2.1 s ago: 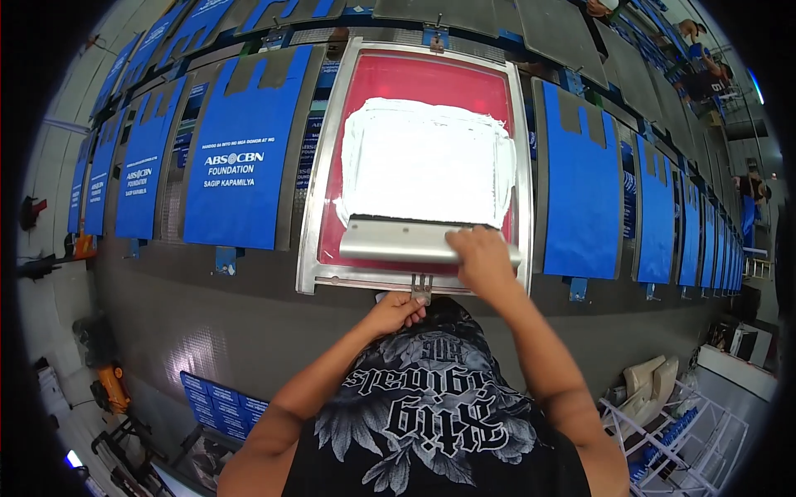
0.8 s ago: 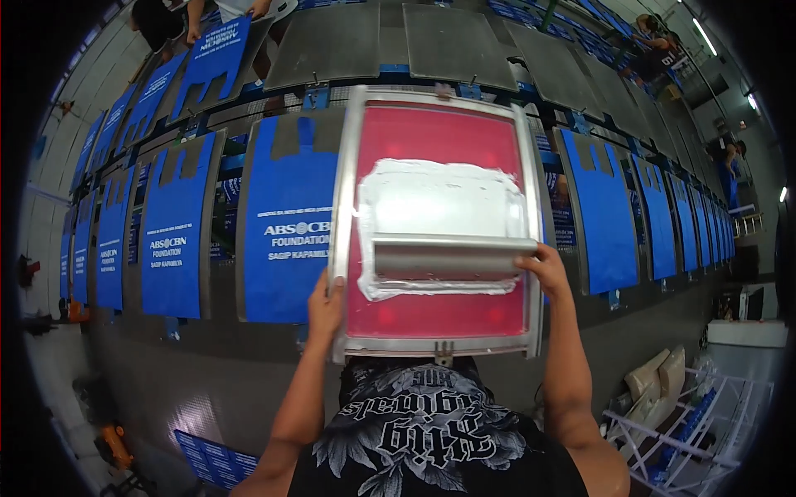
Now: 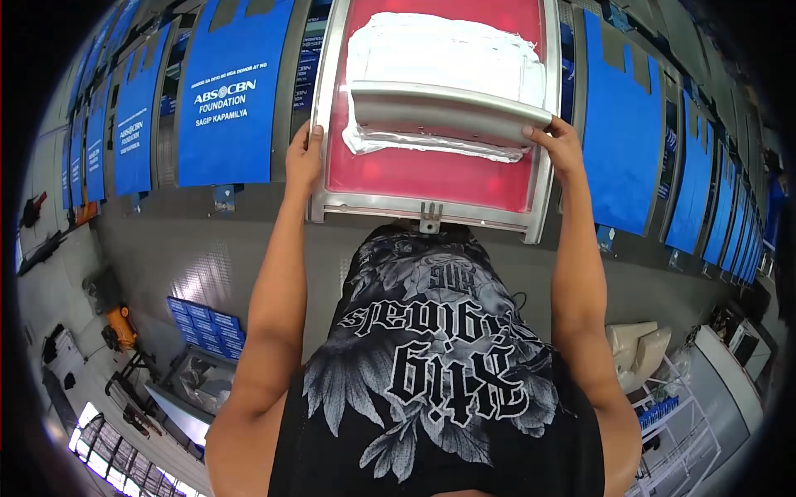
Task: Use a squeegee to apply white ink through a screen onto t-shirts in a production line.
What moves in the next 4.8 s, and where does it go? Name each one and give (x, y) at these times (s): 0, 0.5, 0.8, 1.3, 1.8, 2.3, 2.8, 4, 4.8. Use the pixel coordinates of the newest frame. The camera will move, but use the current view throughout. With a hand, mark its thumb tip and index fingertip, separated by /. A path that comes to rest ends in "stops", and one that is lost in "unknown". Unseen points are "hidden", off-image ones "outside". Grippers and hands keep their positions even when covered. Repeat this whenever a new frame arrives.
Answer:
metal-handled squeegee: (448, 113) (450, 129) (438, 148) (441, 138) (451, 50) (453, 48) (448, 75) (439, 151) (435, 113)
left hand: (321, 127)/(318, 121) (332, 135)/(316, 123) (372, 151)/(378, 129) (362, 152)/(370, 128) (390, 50)/(385, 35) (396, 51)/(390, 37) (388, 74)/(384, 62) (436, 232)/(431, 251) (320, 139)/(313, 137)
right hand: (524, 131)/(526, 118) (524, 146)/(527, 131) (519, 174)/(511, 157) (520, 160)/(509, 140) (526, 76)/(513, 58) (528, 73)/(515, 59) (523, 100)/(512, 82) (488, 166)/(471, 148) (502, 131)/(506, 125)

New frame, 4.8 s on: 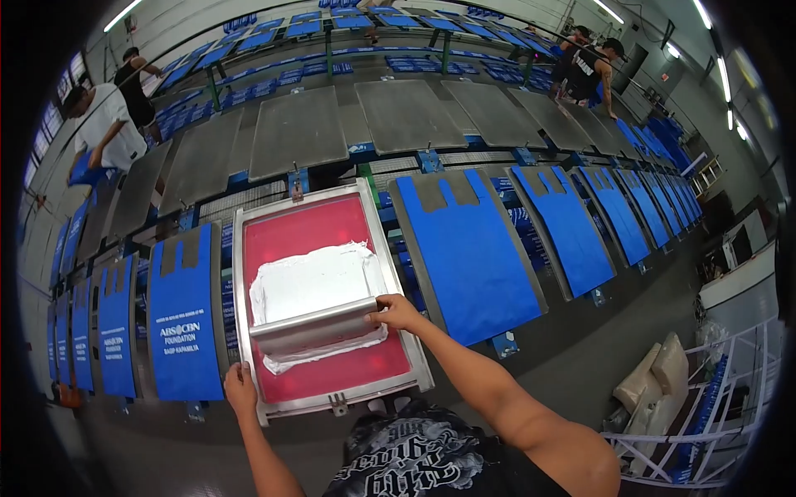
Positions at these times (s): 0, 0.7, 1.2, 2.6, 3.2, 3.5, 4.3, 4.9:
aluminum printing screen with red mesh: (318, 296) (454, 267) (474, 261) (470, 254) stops
metal-handled squeegee: (318, 327) (467, 294) (482, 278) (491, 310) (473, 279) (493, 313) (465, 245) (461, 245)
left hand: (250, 366)/(246, 366) (377, 333)/(367, 327) (408, 324)/(394, 321) (449, 328)/(446, 321) (434, 305)/(434, 286) (452, 336)/(451, 319) (430, 259)/(424, 248) (428, 258)/(421, 248)
right hand: (369, 319)/(373, 312) (517, 284)/(514, 276) (525, 266)/(521, 259) (531, 299)/(520, 291) (516, 273)/(508, 267) (537, 298)/(526, 289) (508, 237)/(497, 231) (505, 239)/(494, 233)

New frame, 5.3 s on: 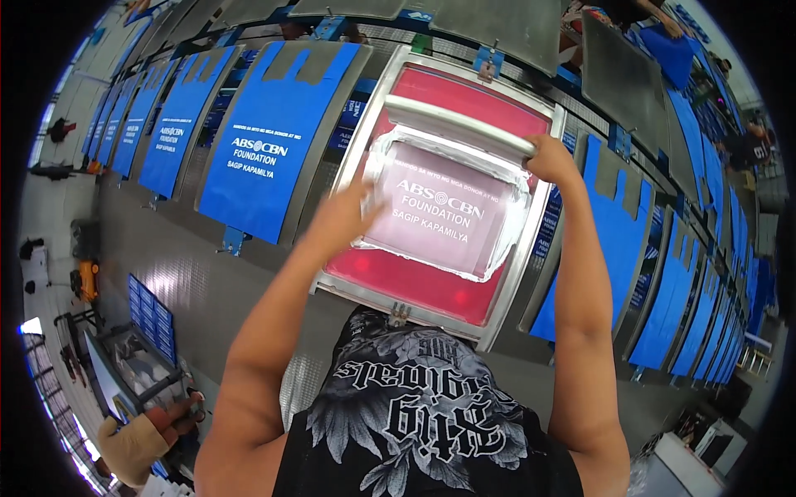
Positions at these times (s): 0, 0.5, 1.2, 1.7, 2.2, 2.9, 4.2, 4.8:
aluminum printing screen with red mesh: (443, 189) (442, 193) (436, 187) (435, 187) (566, 245) (587, 257) stops
metal-handled squeegee: (460, 128) (457, 140) (422, 247) (424, 222) (559, 276) (582, 278) (573, 297) (573, 296)
left hand: (382, 206)/(371, 195) (402, 330)/(399, 344) (389, 309)/(383, 324) (317, 211)/(317, 203) (459, 262)/(453, 244) (504, 272)/(490, 258) (477, 376)/(470, 375) (474, 389)/(474, 386)
right hand: (534, 161)/(522, 144) (498, 163)/(486, 142) (476, 275)/(484, 258) (481, 241)/(486, 235) (605, 306)/(607, 295) (624, 294)/(622, 283) (601, 315)/(601, 302) (598, 313)/(599, 303)

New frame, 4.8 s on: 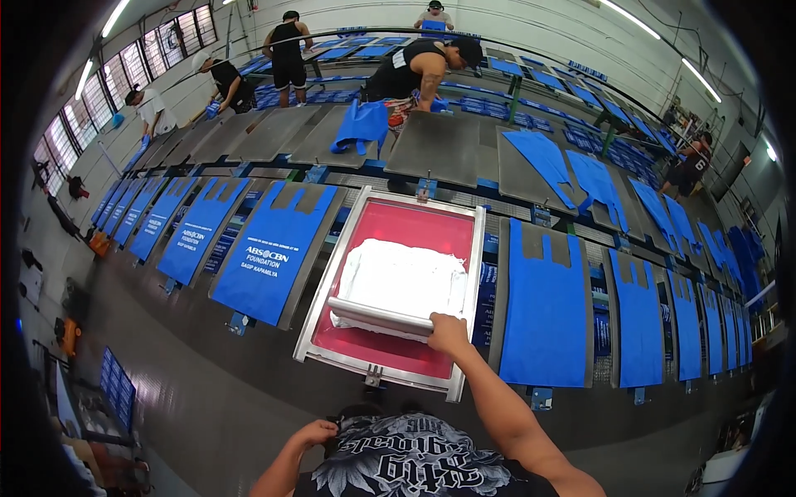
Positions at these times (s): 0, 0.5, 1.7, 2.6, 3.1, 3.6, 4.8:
metal-handled squeegee: (392, 321) (399, 320) (405, 329) (401, 290) (387, 343) (402, 288) (404, 253)
left hand: (335, 435)/(339, 435) (340, 411)/(339, 411) (308, 386)/(307, 380) (354, 286)/(357, 276) (333, 345)/(342, 330) (358, 285)/(359, 277) (365, 253)/(363, 238)
right hand: (435, 337)/(435, 327) (444, 336)/(444, 327) (451, 344)/(450, 333) (456, 310)/(451, 297) (444, 363)/(437, 343) (456, 303)/(449, 290) (458, 264)/(448, 256)

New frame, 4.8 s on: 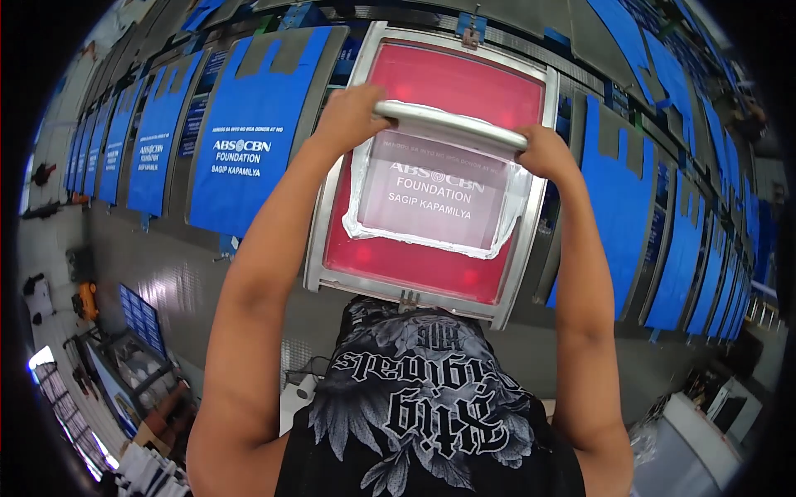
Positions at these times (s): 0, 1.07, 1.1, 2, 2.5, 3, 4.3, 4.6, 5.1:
aluminum printing screen with red mesh: (439, 168) (449, 164) (450, 164) (460, 186) (542, 211) (550, 211) (556, 203) stops
metal-handled squeegee: (450, 127) (423, 262) (427, 258) (459, 220) (544, 239) (549, 227) (540, 276) (554, 199) (550, 211)
left hand: (388, 127)/(385, 104) (417, 309)/(414, 321) (417, 307)/(412, 319) (333, 222)/(326, 205) (446, 228)/(439, 215) (454, 219)/(440, 206) (479, 280)/(493, 261) (510, 195)/(514, 179) (503, 205)/(511, 191)
right hand: (526, 153)/(512, 137) (468, 280)/(460, 258) (467, 282)/(460, 258) (528, 244)/(532, 229) (592, 265)/(593, 253) (596, 250)/(597, 238) (585, 296)/(582, 279) (597, 225)/(593, 206) (595, 235)/(587, 221)

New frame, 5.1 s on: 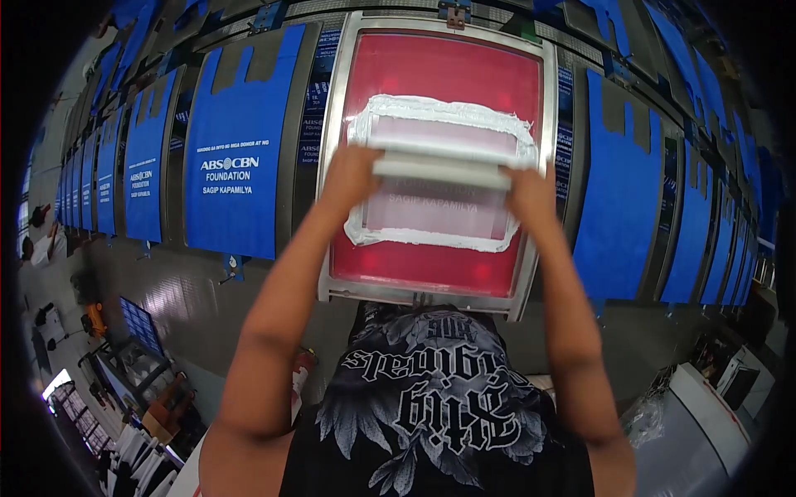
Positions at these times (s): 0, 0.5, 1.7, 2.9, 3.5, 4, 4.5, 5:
aluminum printing screen with red mesh: (442, 159) (442, 159) (437, 163) (493, 183) (619, 217) (615, 214) (623, 215) (617, 206)
metal-handled squeegee: (440, 170) (439, 192) (433, 209) (488, 208) (614, 237) (609, 226) (608, 255) (622, 189)
left hand: (375, 174)/(380, 157) (376, 199)/(378, 178) (428, 311)/(424, 326) (355, 228)/(345, 209) (535, 247)/(523, 231) (535, 230)/(517, 217) (558, 251)/(546, 227) (583, 198)/(593, 184)
right hand: (516, 190)/(504, 174) (513, 218)/(503, 195) (489, 223)/(469, 201) (557, 229)/(558, 216) (652, 253)/(651, 240) (649, 243)/(646, 231) (648, 270)/(649, 255) (650, 212)/(647, 198)

